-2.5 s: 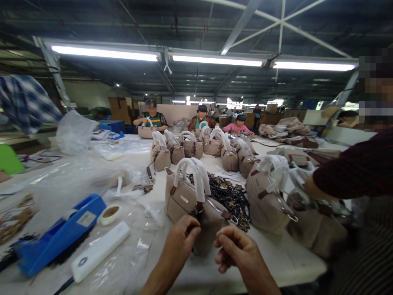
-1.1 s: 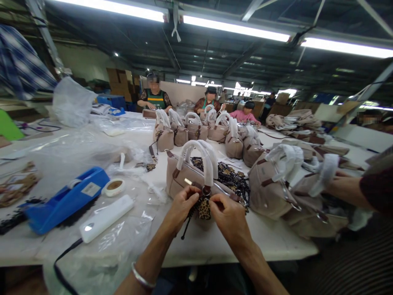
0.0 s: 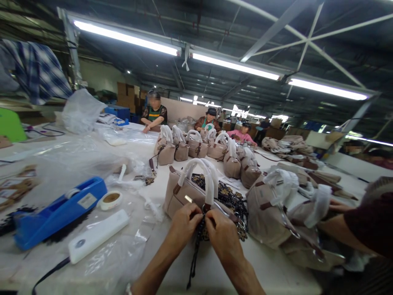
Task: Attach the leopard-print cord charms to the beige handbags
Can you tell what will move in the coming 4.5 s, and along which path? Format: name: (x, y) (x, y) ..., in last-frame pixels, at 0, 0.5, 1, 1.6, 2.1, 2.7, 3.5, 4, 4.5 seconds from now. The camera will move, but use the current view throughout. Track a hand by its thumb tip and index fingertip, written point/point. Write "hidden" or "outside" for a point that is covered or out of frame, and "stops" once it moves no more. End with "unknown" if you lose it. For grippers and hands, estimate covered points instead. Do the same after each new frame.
left hand: (201, 215)/(202, 220) (196, 213)/(200, 219) (196, 213)/(197, 212) (200, 219)/(201, 218) (198, 216)/(200, 215) (199, 218)/(203, 214) (204, 212)/(206, 218) (200, 202)/(197, 204) (203, 207)/(204, 212)
right hand: (210, 217)/(206, 223) (207, 214)/(202, 214) (206, 217)/(204, 220) (204, 219)/(204, 222) (211, 217)/(209, 220) (212, 216)/(207, 218) (214, 213)/(209, 210) (218, 206)/(217, 204) (213, 210)/(206, 212)

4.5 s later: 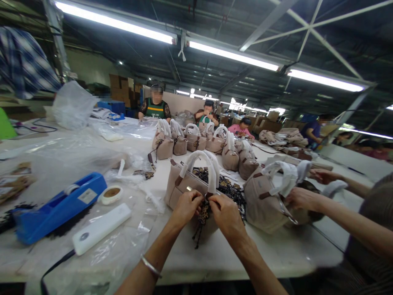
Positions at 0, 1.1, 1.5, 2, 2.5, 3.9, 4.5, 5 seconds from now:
leopard-print cord charm: (204, 212) (205, 217) (205, 217) (204, 214) hidden (211, 220) (212, 223) (211, 226)
left hand: (204, 198)/(204, 202) (203, 203)/(203, 198) (207, 198)/(206, 201) (201, 193)/(210, 193) (213, 205)/(219, 208) (209, 203)/(205, 204) stops
right hand: (213, 201)/(207, 202) (210, 199)/(209, 204) (217, 194)/(215, 194) (211, 190)/(208, 189) (220, 191)/(220, 198) (215, 207)/(214, 204) (212, 206)/(213, 204) (211, 208)/(213, 205)

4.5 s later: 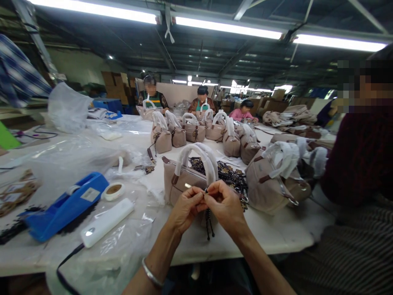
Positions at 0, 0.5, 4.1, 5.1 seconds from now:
beige handbag with wrapped handles: (193, 185) (193, 184) (217, 136) (236, 152)
beige handbag with wrapped handles: (268, 184) (268, 184) (268, 184) (199, 193)
left hand: (203, 193)/(202, 194) (204, 194)/(201, 196) (179, 181)/(178, 182) (178, 193)/(175, 183)
right hand: (208, 195)/(209, 193) (207, 197)/(208, 194) (222, 97)/(220, 99) (181, 169)/(186, 156)

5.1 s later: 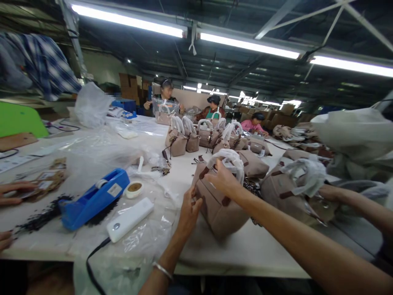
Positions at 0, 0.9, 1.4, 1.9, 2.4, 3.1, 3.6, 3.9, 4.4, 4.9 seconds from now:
beige handbag with wrapped handles: (220, 201) (229, 189) (223, 191) stops
leopard-print cord charm: hidden hidden hidden hidden (270, 189) (268, 256) (263, 265) (259, 271) (252, 265) (248, 263)
left hand: (201, 198)/(196, 187) (211, 208)/(207, 204) (207, 211)/(202, 207) (205, 215)/(202, 212) (205, 216)/(204, 212) (256, 229)/(260, 228) (235, 232)/(234, 229) (240, 251)/(238, 255) (253, 251)/(245, 256) (247, 246)/(241, 254)
right hand: (209, 174)/(212, 163) (249, 199)/(244, 189) (256, 208)/(253, 203) (254, 202)/(251, 200) (273, 185)/(271, 178) (284, 273)/(270, 252) (276, 267)/(267, 251) (267, 253)/(267, 245) (261, 246)/(255, 239) (255, 249)/(248, 250)

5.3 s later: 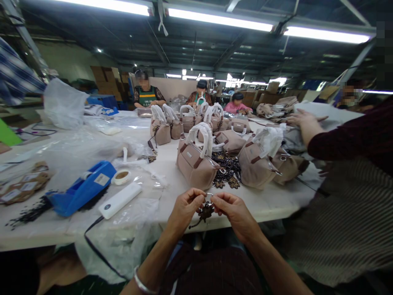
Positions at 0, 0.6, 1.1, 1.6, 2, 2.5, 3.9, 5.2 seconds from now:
left hand: (205, 196)/(205, 198) (213, 203)/(213, 204) (206, 197)/(205, 200) (207, 199)/(206, 203) (205, 196)/(209, 204) (201, 196)/(205, 204) stops
right hand: (213, 197)/(212, 203) (212, 196)/(210, 198) (209, 200)/(202, 195) (211, 193)/(206, 193) (212, 192)/(208, 198) (214, 193)/(209, 198) (207, 196)/(204, 194) (209, 200)/(207, 198)

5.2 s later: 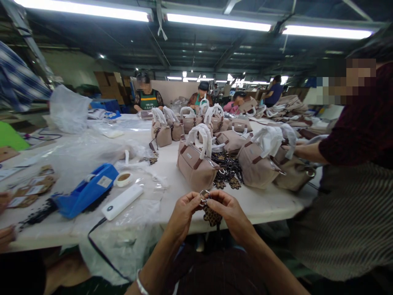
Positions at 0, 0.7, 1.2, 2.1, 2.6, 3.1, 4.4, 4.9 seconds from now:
leopard-print cord charm: (211, 213) (209, 215) (209, 219) (203, 208) (203, 210) (205, 210) (200, 207) (203, 209)
right hand: (208, 200)/(206, 199) (205, 202)/(204, 202) (203, 205)/(202, 204) (206, 200)/(203, 197) (205, 198)/(203, 195) (207, 198)/(202, 195) (207, 193)/(206, 198) (210, 192)/(210, 197)

